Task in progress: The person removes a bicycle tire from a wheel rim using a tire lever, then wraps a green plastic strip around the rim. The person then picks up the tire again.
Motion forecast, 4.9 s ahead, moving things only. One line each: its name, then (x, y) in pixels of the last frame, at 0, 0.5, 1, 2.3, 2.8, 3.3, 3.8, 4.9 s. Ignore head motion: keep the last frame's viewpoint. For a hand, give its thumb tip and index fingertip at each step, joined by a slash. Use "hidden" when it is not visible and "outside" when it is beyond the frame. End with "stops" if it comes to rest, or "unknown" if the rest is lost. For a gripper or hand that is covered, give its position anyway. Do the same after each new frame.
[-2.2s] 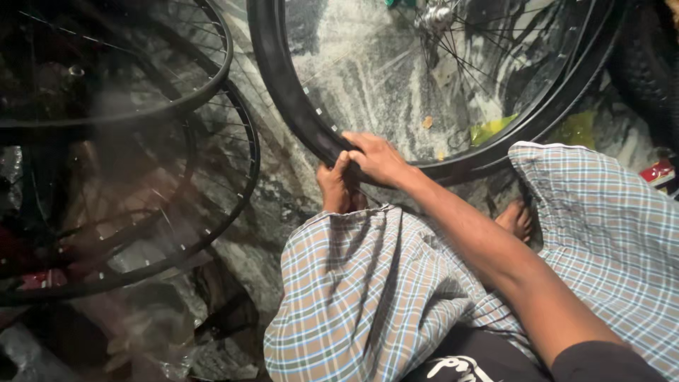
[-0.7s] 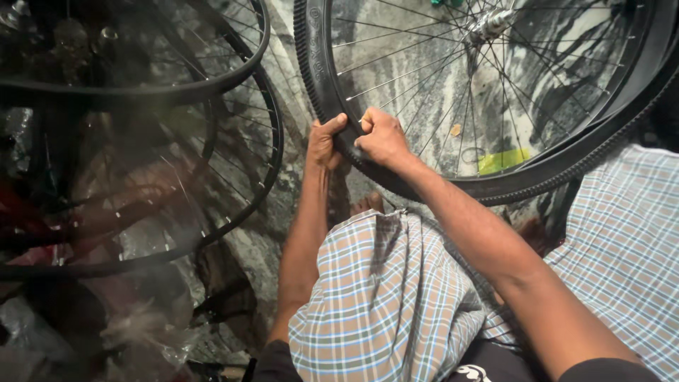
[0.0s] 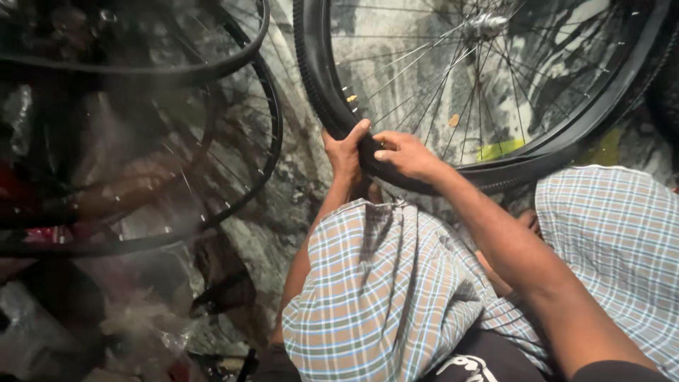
spoked bicycle wheel with black tire: (480, 38) (480, 38) (490, 37) (480, 38) (481, 54) (475, 56) (483, 57) (476, 56)
left hand: (363, 121)/(340, 114) (358, 111)/(335, 101) (341, 98)/(335, 96) (341, 110)/(344, 107) (349, 121)/(332, 111) (356, 128)/(317, 127) (302, 119)/(345, 115) (348, 131)/(340, 127)
right hand: (377, 154)/(369, 142) (366, 136)/(363, 132) (353, 136)/(360, 126) (368, 155)/(370, 139) (379, 158)/(371, 146) (384, 168)/(373, 151) (377, 165)/(372, 155) (358, 141)/(362, 125)

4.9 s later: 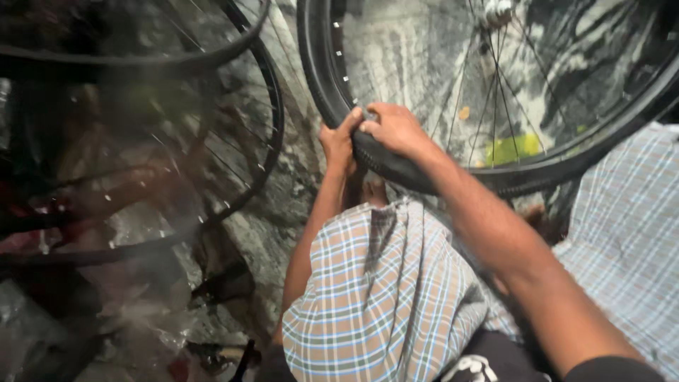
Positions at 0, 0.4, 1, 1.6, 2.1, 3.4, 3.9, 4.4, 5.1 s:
spoked bicycle wheel with black tire: (493, 32) (503, 36) (487, 53) (507, 59) (505, 55) (493, 58) (494, 62) (502, 56) (496, 41)
left hand: (356, 113)/(348, 109) (357, 116)/(356, 104) (372, 129)/(360, 123) (366, 110)/(368, 111) (354, 108)/(360, 105) (405, 191)/(413, 148) (406, 192)/(418, 146) (373, 134)/(351, 126) (363, 96)/(351, 90)
right hand: (366, 125)/(370, 108) (361, 123)/(362, 105) (409, 161)/(403, 144) (389, 141)/(383, 120) (370, 137)/(372, 122) (412, 169)/(410, 162) (417, 178)/(412, 167) (406, 156)/(404, 150) (375, 121)/(372, 133)

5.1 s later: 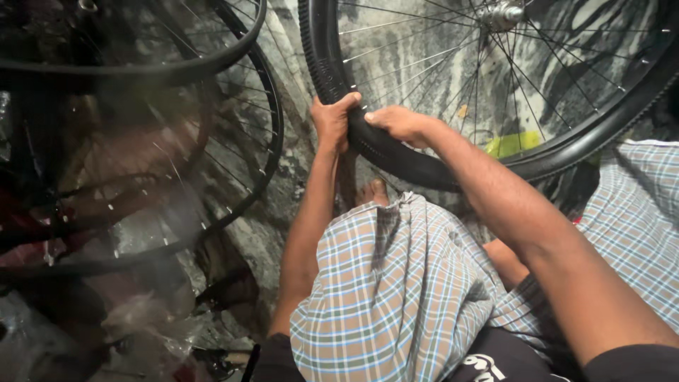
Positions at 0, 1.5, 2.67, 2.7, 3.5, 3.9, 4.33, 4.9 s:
spoked bicycle wheel with black tire: (493, 32) (488, 45) (492, 72) (491, 71) (501, 65) (583, 64) outside outside
orange-handled metal tire lever: hidden hidden hidden hidden hidden hidden (556, 244) (533, 193)
left hand: (358, 92)/(346, 86) (365, 104)/(348, 101) (370, 104)/(349, 95) (370, 103)/(349, 95) (368, 88)/(343, 82) outside (570, 155)/(576, 89) (582, 184)/(558, 155)
right hand: (371, 117)/(369, 130) (398, 154)/(387, 142) (441, 178)/(438, 163) (443, 177)/(442, 164) (392, 209)/(393, 196) (453, 230)/(435, 212) (550, 238)/(529, 216) (523, 197)/(509, 175)

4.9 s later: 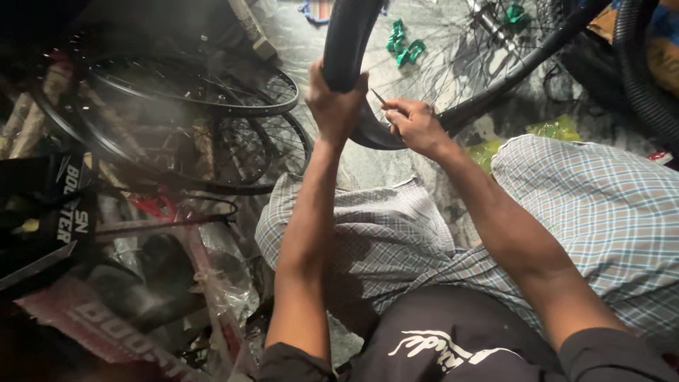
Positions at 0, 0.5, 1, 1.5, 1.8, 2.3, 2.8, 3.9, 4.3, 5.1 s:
spoked bicycle wheel with black tire: (467, 27) (445, 35) (448, 35) (451, 42) (441, 42) (428, 52) (422, 50) (417, 57) (419, 55) (417, 61)
orange-handled metal tire lever: (395, 112) (380, 112) (380, 112) (355, 162) (345, 160) (391, 131) (388, 131) (401, 128) (401, 135) (379, 167)
left hand: (366, 74)/(329, 54) (348, 86)/(319, 76) (355, 97)/(322, 80) (357, 102)/(334, 87) (356, 105)/(318, 62) (356, 102)/(326, 85) (360, 100)/(341, 87) (370, 97)/(345, 86) (374, 95)/(350, 87) (371, 89)/(354, 85)
right hand: (385, 112)/(379, 107) (369, 114)/(361, 114) (378, 119)/(368, 124) (348, 144)/(341, 134) (347, 150)/(341, 145) (377, 129)/(371, 128) (374, 136)/(380, 146) (403, 133)/(396, 135) (390, 142)/(395, 145) (375, 140)/(370, 152)

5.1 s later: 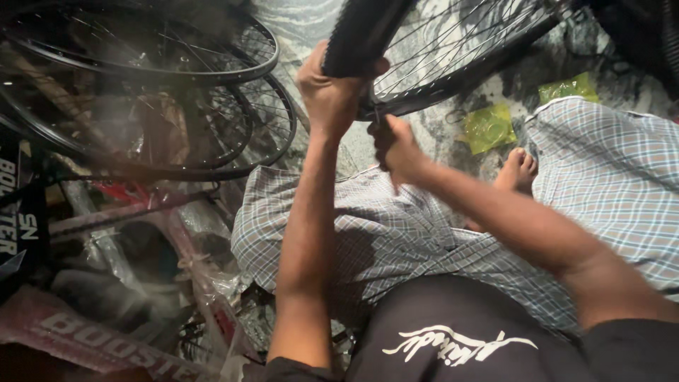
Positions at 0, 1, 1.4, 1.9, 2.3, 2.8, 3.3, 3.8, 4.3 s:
orange-handled metal tire lever: (385, 149) (425, 105) (414, 104) (416, 131) (398, 139) (450, 103) (459, 85) (454, 85) (443, 114)
left hand: (383, 64)/(361, 57) (407, 76)/(379, 63) (405, 69)/(376, 61) (391, 63)/(371, 58) (394, 57)/(366, 54) (398, 65)/(366, 51) (404, 63)/(366, 53) (403, 63)/(374, 60) (392, 52)/(370, 49)
right hand: (381, 117)/(376, 132) (432, 113)/(424, 111) (422, 109)/(417, 109) (399, 121)/(401, 130) (387, 122)/(390, 128) (433, 111)/(427, 106) (439, 103)/(438, 100) (433, 104)/(435, 103) (421, 117)/(427, 116)

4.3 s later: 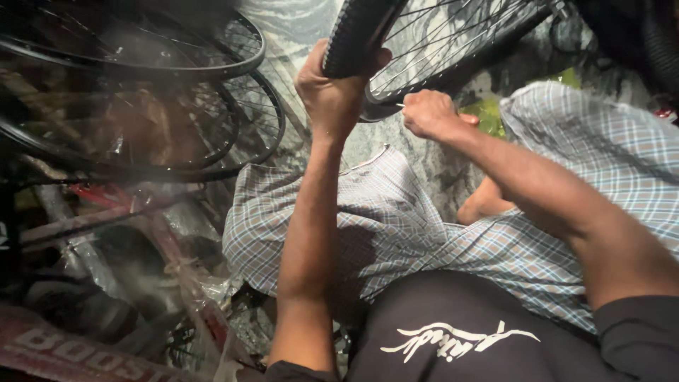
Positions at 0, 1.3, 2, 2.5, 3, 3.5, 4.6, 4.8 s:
spoked bicycle wheel with black tire: (440, 27) (457, 40) (457, 35) (459, 38) (455, 38) (451, 37) (453, 33) (459, 31)
orange-handled metal tire lever: (433, 112) (432, 131) (427, 108) (425, 95) (367, 147) (416, 137) (451, 101) (400, 139)
left hand: (384, 51)/(362, 48) (397, 72)/(362, 52) (401, 67)/(363, 47) (384, 71)/(363, 50) (387, 52)/(363, 54) (409, 64)/(366, 47) (404, 62)/(367, 46) (407, 50)/(366, 41)
right hand: (411, 115)/(417, 115) (410, 111)/(417, 113) (416, 108)/(417, 106) (409, 112)/(415, 113) (378, 115)/(373, 123) (421, 111)/(420, 117) (431, 106)/(433, 102) (408, 105)/(409, 113)

